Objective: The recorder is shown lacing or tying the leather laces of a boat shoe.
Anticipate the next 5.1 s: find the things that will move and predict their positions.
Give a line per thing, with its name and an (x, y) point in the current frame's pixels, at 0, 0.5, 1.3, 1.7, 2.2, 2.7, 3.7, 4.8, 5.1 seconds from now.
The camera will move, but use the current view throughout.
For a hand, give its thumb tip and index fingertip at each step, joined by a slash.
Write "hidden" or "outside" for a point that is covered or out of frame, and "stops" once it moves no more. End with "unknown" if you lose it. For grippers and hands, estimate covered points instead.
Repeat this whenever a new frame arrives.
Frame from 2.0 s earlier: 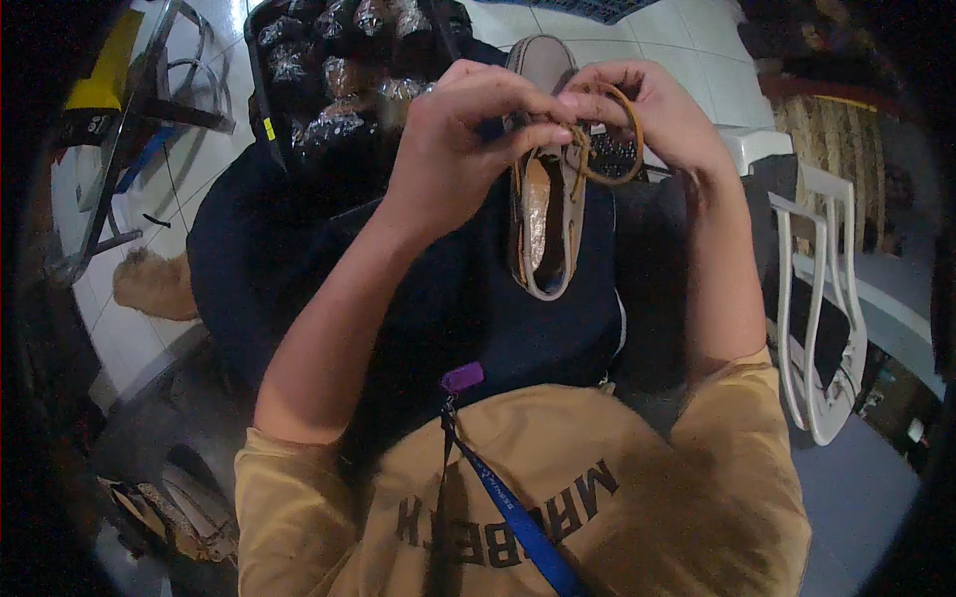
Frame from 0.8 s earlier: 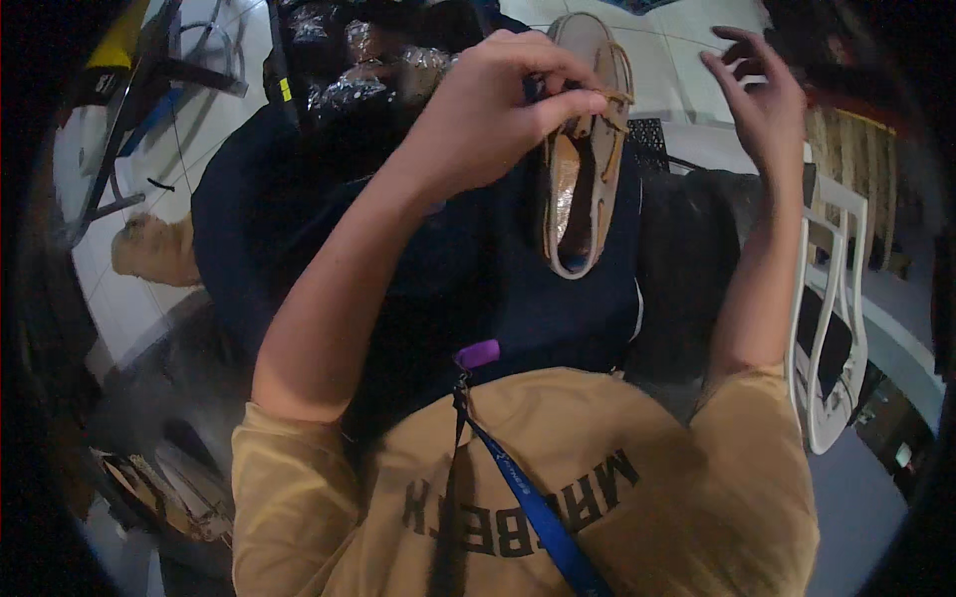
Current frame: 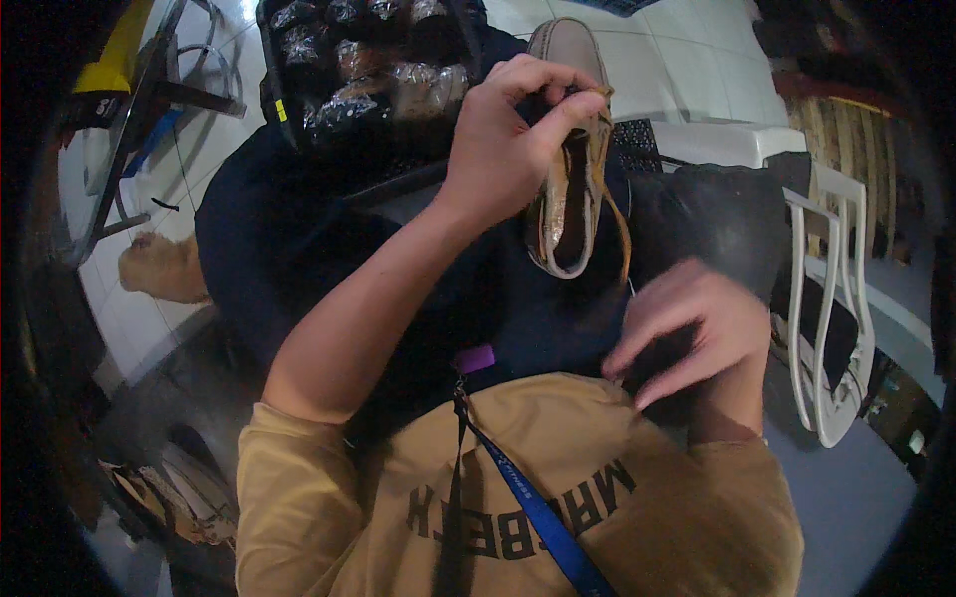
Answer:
tan leather shoelace: (605, 167) (590, 140) (590, 134) (586, 137) (584, 125) (605, 121) (587, 100) (598, 124) (592, 117)
left hand: (586, 105)/(583, 90) (584, 107)/(578, 95) (583, 111)/(580, 95) (578, 112)/(577, 93) (576, 112)/(574, 92) (572, 120)/(575, 92) (577, 111)/(565, 90) stops
right hand: (636, 368)/(628, 351) (608, 101)/(603, 57) (606, 94)/(597, 51) (604, 95)/(593, 74) (590, 142)/(607, 124) (624, 140)/(637, 130) (650, 95)/(666, 77) (730, 199)/(735, 173) (598, 132)/(611, 105)

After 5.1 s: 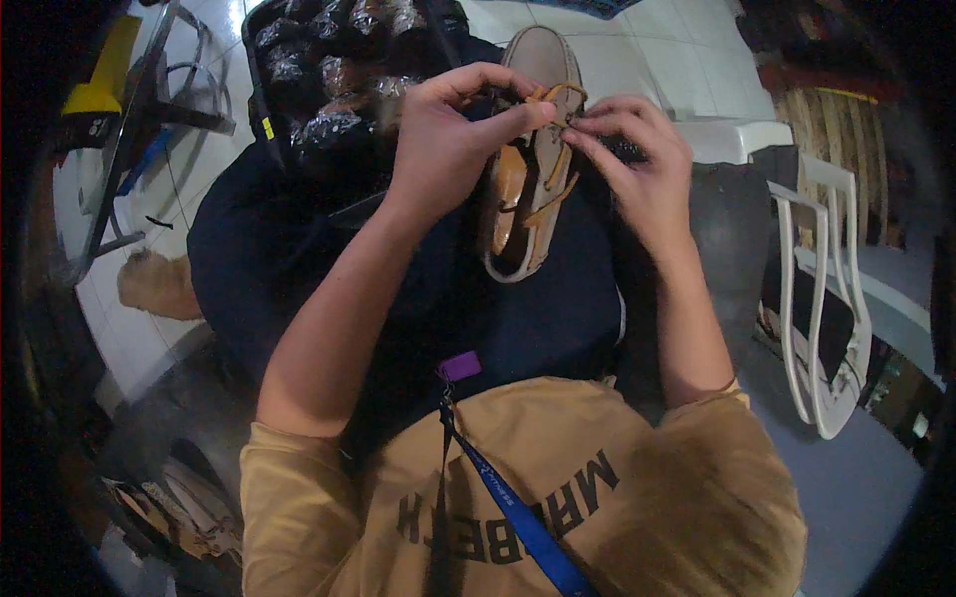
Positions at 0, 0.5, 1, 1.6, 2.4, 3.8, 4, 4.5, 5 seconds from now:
grey-beige boat shoe: (530, 157) (532, 157) (529, 159) (528, 158) (531, 158) (527, 162) (529, 161) (551, 167) (569, 174)
tan leather shoelace: (565, 122) (567, 136) (578, 144) (621, 149) (568, 121) (536, 96) (543, 99) (572, 102) (601, 125)
left hand: (545, 113)/(536, 93) (547, 112)/(536, 92) (547, 111)/(538, 90) (541, 107)/(530, 89) (549, 117)/(542, 92) (526, 108)/(522, 69) (535, 94)/(528, 61) (570, 111)/(555, 78) (577, 104)/(553, 55)
right hand: (572, 138)/(584, 110) (576, 171)/(589, 127) (652, 247)/(639, 224) (772, 299)/(756, 248) (639, 161)/(624, 135) (547, 103)/(551, 95) (553, 103)/(556, 86) (582, 112)/(577, 90) (584, 134)/(589, 100)

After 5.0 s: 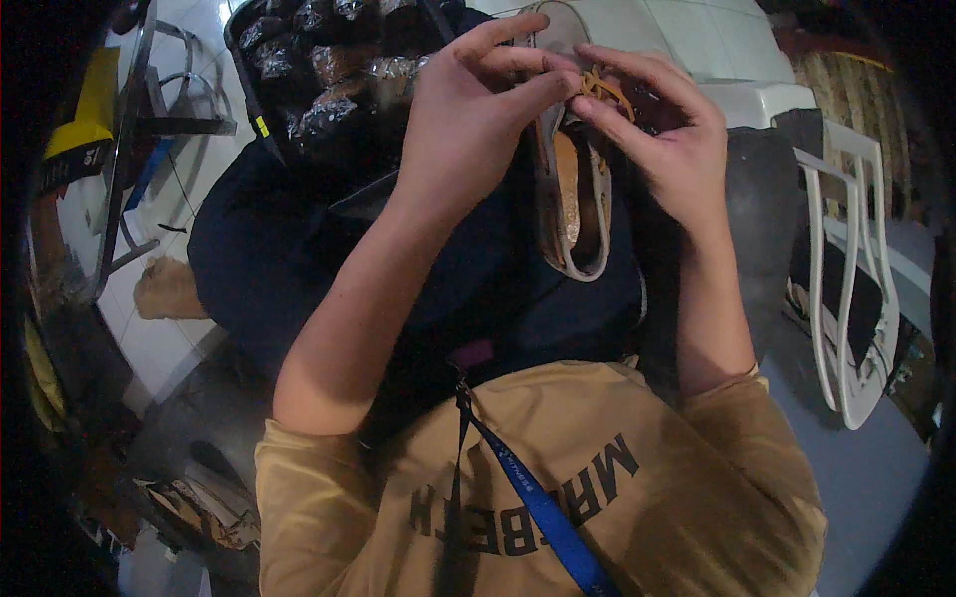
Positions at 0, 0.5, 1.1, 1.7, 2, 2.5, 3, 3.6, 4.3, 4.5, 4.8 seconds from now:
tan leather shoelace: (600, 90) (546, 73) (506, 74) (577, 80) (576, 77) (558, 82) (535, 81) (599, 92) (594, 89) stops
left hand: (569, 68)/(540, 18) (410, 39)/(414, 7) (304, 66)/(314, 23) (540, 90)/(540, 63) (519, 82)/(518, 67) (468, 96)/(463, 83) (405, 89)/(409, 80) (577, 106)/(585, 71) (555, 100)/(577, 77) (552, 95)/(569, 70) (550, 94)/(565, 68)
right hand: (581, 101)/(583, 62) (575, 99)/(579, 67) (571, 102)/(579, 64) (576, 99)/(573, 61) (582, 96)/(592, 69) (578, 97)/(592, 69) (581, 102)/(587, 64) (619, 81)/(619, 51) (614, 65)/(614, 40) (614, 85)/(623, 45) (577, 108)/(586, 67)

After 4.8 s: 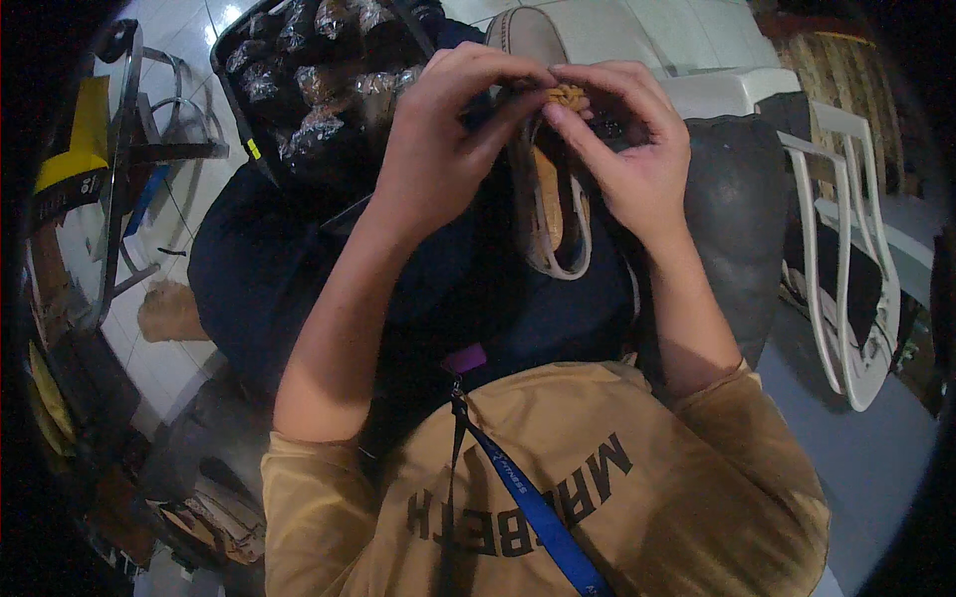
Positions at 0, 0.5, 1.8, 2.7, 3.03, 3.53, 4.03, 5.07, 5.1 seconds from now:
tan leather shoelace: (566, 97) (559, 91) (565, 87) (563, 78) (560, 87) (559, 84) (556, 87) (568, 90) (569, 89)
left hand: (528, 99)/(541, 73) (515, 92)/(530, 68) (540, 101)/(546, 74) (532, 96)/(546, 75) (521, 98)/(533, 57) (527, 101)/(517, 39) (525, 104)/(516, 51) (527, 106)/(537, 72) (527, 108)/(540, 77)
right hand: (555, 111)/(561, 70) (560, 114)/(561, 69) (581, 89)/(577, 60) (575, 44)/(581, 14) (553, 106)/(557, 56) (554, 98)/(559, 61) (557, 106)/(565, 62) (569, 110)/(578, 48) (569, 109)/(579, 48)

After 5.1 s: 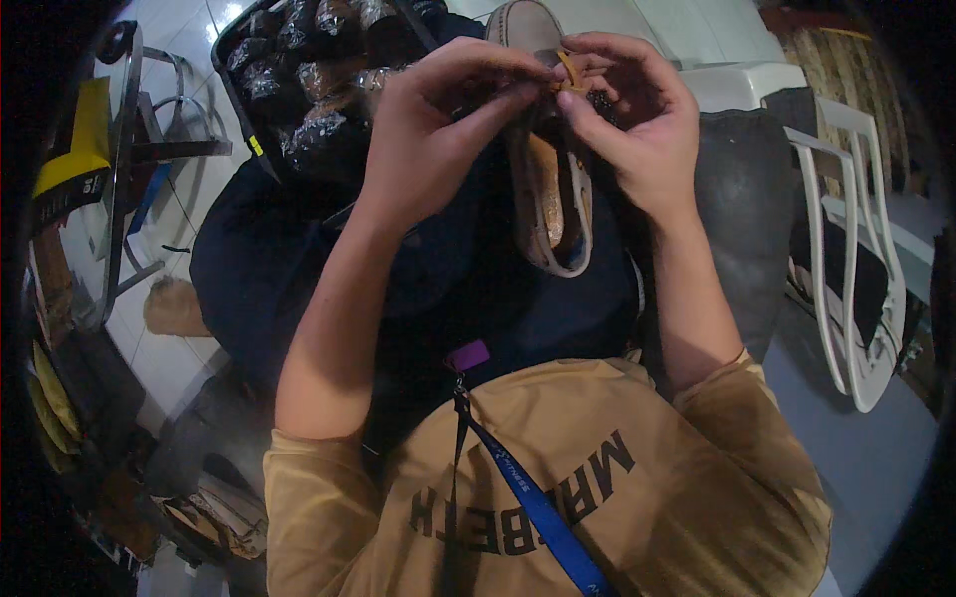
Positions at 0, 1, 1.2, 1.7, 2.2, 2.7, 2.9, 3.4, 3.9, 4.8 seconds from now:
tan leather shoelace: (565, 76) (563, 77) (561, 80) (553, 73) (558, 80) (552, 81) (562, 79) (561, 71) (540, 87) (552, 64)
left hand: (523, 95)/(535, 64) (524, 97)/(535, 62) (526, 101)/(536, 64) (511, 91)/(522, 60) (542, 91)/(539, 70) (536, 90)/(539, 62) (534, 93)/(542, 68) (531, 87)/(549, 68) (538, 98)/(545, 73) (518, 94)/(536, 73)
right hand: (566, 96)/(574, 35) (552, 90)/(552, 43) (555, 94)/(555, 53) (551, 88)/(549, 33) (568, 99)/(584, 31) (557, 105)/(585, 43) (567, 97)/(596, 41) (572, 68)/(565, 35) (560, 49)/(551, 28) (556, 96)/(564, 78)

